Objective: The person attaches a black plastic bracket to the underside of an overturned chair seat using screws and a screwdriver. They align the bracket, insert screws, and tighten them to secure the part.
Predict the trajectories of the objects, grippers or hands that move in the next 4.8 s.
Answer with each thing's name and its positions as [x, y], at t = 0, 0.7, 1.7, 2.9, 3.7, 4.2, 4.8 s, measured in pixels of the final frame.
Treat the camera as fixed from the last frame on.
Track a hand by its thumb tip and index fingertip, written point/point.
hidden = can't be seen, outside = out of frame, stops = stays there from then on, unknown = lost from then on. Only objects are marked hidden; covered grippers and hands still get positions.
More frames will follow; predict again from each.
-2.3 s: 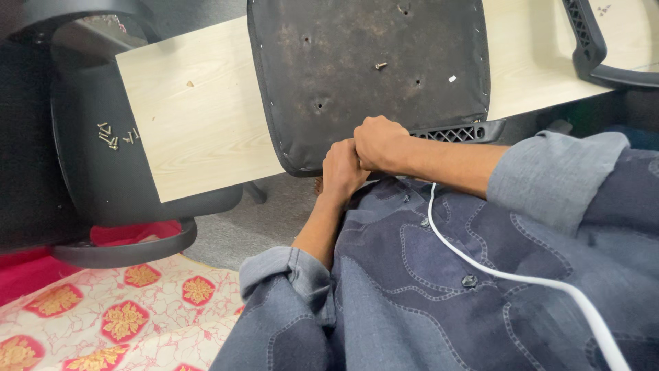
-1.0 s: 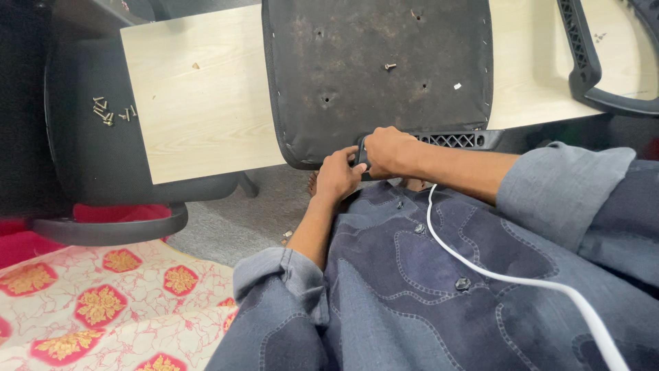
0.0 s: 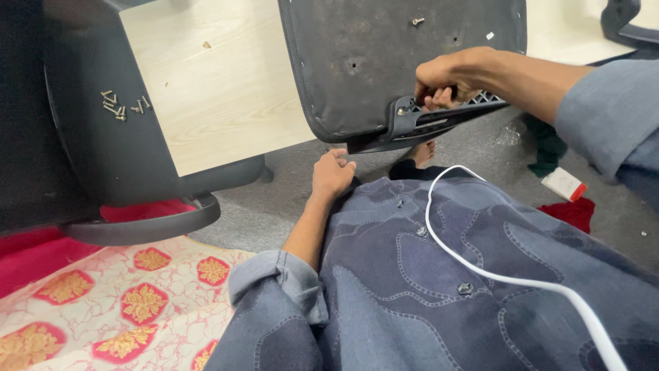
screwdriver with red and black handle: [445, 95] [407, 104] [426, 99] [367, 136] [362, 109] [334, 91] [339, 85]
metal screw: [146, 102] [146, 102] [146, 102] [146, 102] [146, 102] [146, 102] [127, 74]
left hand: [352, 164]/[342, 151] [352, 161]/[344, 148] [355, 157]/[345, 144] [346, 152]/[336, 140] [319, 150]/[313, 142] [243, 126]/[234, 127] [243, 114]/[238, 115]
right hand: [419, 92]/[426, 105] [419, 105]/[427, 102] [441, 100]/[446, 100] [374, 141]/[376, 134] [370, 110]/[369, 108] [338, 92]/[342, 89] [342, 85]/[346, 83]

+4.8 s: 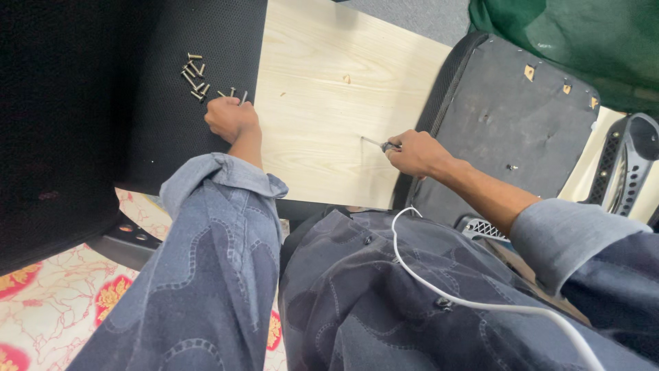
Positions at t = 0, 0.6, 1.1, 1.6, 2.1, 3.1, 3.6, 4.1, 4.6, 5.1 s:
screwdriver with red and black handle: [386, 146] [391, 140] [382, 149] [410, 178] [446, 221] [535, 256] [548, 261] [555, 248] [546, 251] [546, 257]
metal screw: [244, 98] [254, 124] [336, 170] [426, 215] [535, 296] outside outside outside outside outside
left hand: [246, 103]/[239, 101] [255, 107]/[252, 108] [295, 118]/[292, 122] [335, 136]/[340, 142] [378, 178]/[378, 178] [492, 202]/[487, 208] [486, 205]/[483, 212] [484, 205]/[481, 211] [477, 217]/[478, 220] [480, 221]/[480, 225]
right hand: [393, 153]/[390, 145] [395, 149]/[395, 141] [392, 164]/[383, 146] [426, 196]/[412, 170] [464, 248]/[449, 219] [542, 279]/[531, 253] [559, 284]/[545, 257] [568, 268]/[554, 242] [559, 271]/[545, 246] [559, 276]/[543, 252]

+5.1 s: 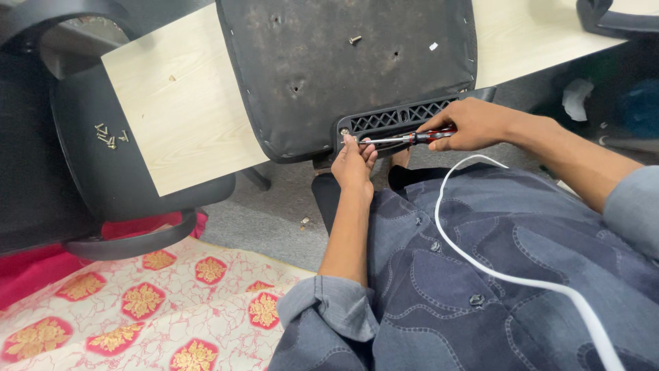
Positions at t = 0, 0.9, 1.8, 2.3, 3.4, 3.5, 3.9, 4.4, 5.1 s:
screwdriver with red and black handle: [414, 138] [428, 135] [436, 89] [429, 97] [419, 98] [416, 103] [419, 103] [421, 89] [446, 82]
black plastic lattice armrest bracket: [409, 117] [409, 117] [407, 112] [410, 118] [388, 111] [384, 113] [386, 114] [392, 113] [400, 115]
metal screw: [352, 142] [364, 134] [358, 151] [352, 149] hidden hidden hidden hidden [394, 144]
left hand: [347, 137]/[361, 139] [365, 130]/[375, 132] [380, 142]/[380, 144] [379, 147]/[375, 148] [371, 134]/[372, 128] [369, 135]/[368, 129] [369, 137]/[367, 133] [371, 136]/[366, 133] [393, 141]/[399, 148]
right hand: [430, 151]/[418, 134] [445, 150]/[438, 132] [454, 131]/[455, 89] [459, 129]/[449, 87] [445, 123]/[445, 95] [443, 127]/[442, 98] [440, 128]/[437, 95] [444, 124]/[445, 89] [447, 112]/[461, 96]

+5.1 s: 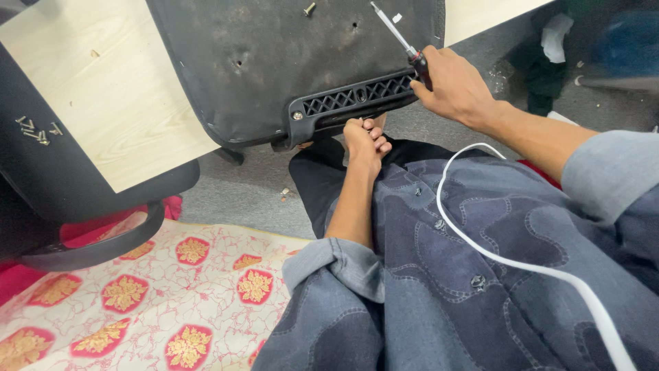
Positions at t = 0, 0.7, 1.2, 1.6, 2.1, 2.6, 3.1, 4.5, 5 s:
screwdriver with red and black handle: [410, 52] [409, 58] [410, 57] [412, 53] [410, 55] [409, 53] [410, 91] [388, 105] [396, 105]
black plastic lattice armrest bracket: [359, 99] [379, 91] [381, 91] [383, 88] [385, 86] [389, 84] [380, 114] stops
metal screw: [361, 122] [369, 98] [363, 99] [365, 93] [365, 93] [370, 90] [368, 104] [364, 96] [364, 96]
left hand: [360, 119]/[368, 126] [381, 92]/[366, 95] [369, 101]/[360, 92] [369, 97]/[359, 92] [374, 93]/[363, 89] [366, 101]/[362, 67] [367, 111]/[361, 106] [375, 100]/[386, 91] [376, 89]/[387, 96]
right hand: [413, 86]/[426, 67] [412, 85]/[427, 76] [412, 84]/[427, 76] [415, 81]/[428, 73] [413, 83]/[427, 73] [414, 83]/[426, 73] [422, 97]/[416, 82] [395, 108]/[403, 115] [408, 119]/[396, 100]

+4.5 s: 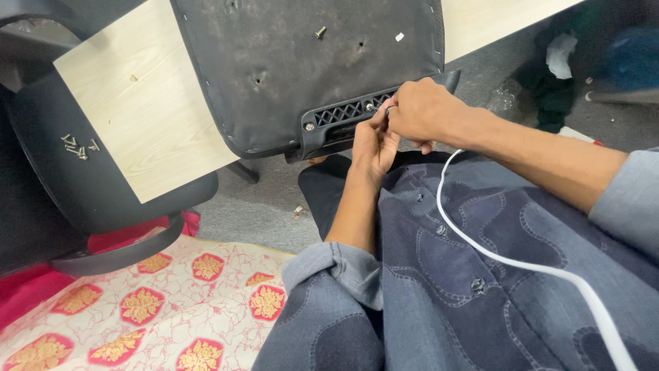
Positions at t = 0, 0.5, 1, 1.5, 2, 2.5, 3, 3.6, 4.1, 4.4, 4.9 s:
screwdriver with red and black handle: [389, 111] [396, 110] [400, 104] [389, 84] [389, 89] [388, 102] [392, 107] [392, 112] stops
left hand: [380, 109]/[390, 100] [381, 99]/[392, 106] [400, 118]/[387, 97] [393, 102]/[384, 86] [397, 107]/[390, 87] [401, 110]/[392, 86] [396, 112]/[401, 94] [391, 119]/[399, 100] [399, 119]/[403, 99] stops
right hand: [396, 113]/[405, 121] [408, 122]/[397, 106] [399, 108]/[421, 119] [391, 100]/[377, 84] [388, 106]/[402, 83] [391, 100]/[422, 99] [408, 110]/[415, 102] [405, 113]/[428, 110] [408, 116]/[424, 109] [413, 120]/[420, 111] [405, 116]/[424, 114]

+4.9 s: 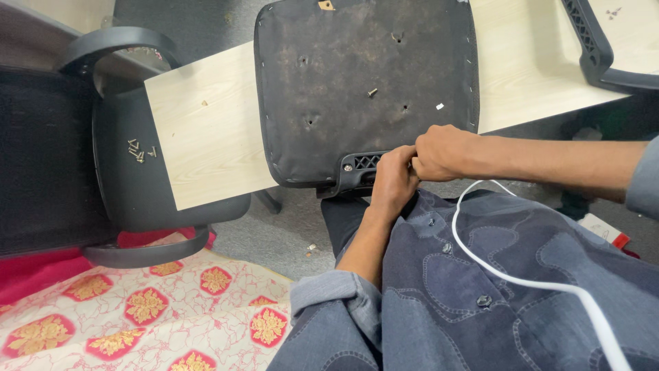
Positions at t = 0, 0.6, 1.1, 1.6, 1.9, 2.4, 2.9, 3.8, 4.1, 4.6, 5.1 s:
screwdriver with red and black handle: [413, 160] [402, 156] [401, 152] [401, 160] [398, 156] [403, 154] [404, 158] [395, 165] [402, 162] [400, 152] [406, 154]
left hand: [415, 166]/[421, 149] [398, 153]/[409, 156] [397, 143]/[411, 151] [399, 147]/[408, 155] [395, 149]/[409, 154] [396, 146]/[409, 151] [409, 147]/[418, 155] [410, 151]/[409, 162] [416, 148]/[415, 156] [396, 146]/[406, 155] [410, 144]/[416, 151]
right hand: [422, 162]/[439, 163] [408, 151]/[441, 169] [402, 157]/[433, 152] [399, 164]/[429, 167] [402, 163]/[429, 177] [402, 144]/[402, 162] [405, 165]/[432, 178] [393, 167]/[408, 189] [402, 172]/[422, 169] [399, 149]/[399, 159] [407, 163]/[433, 174]

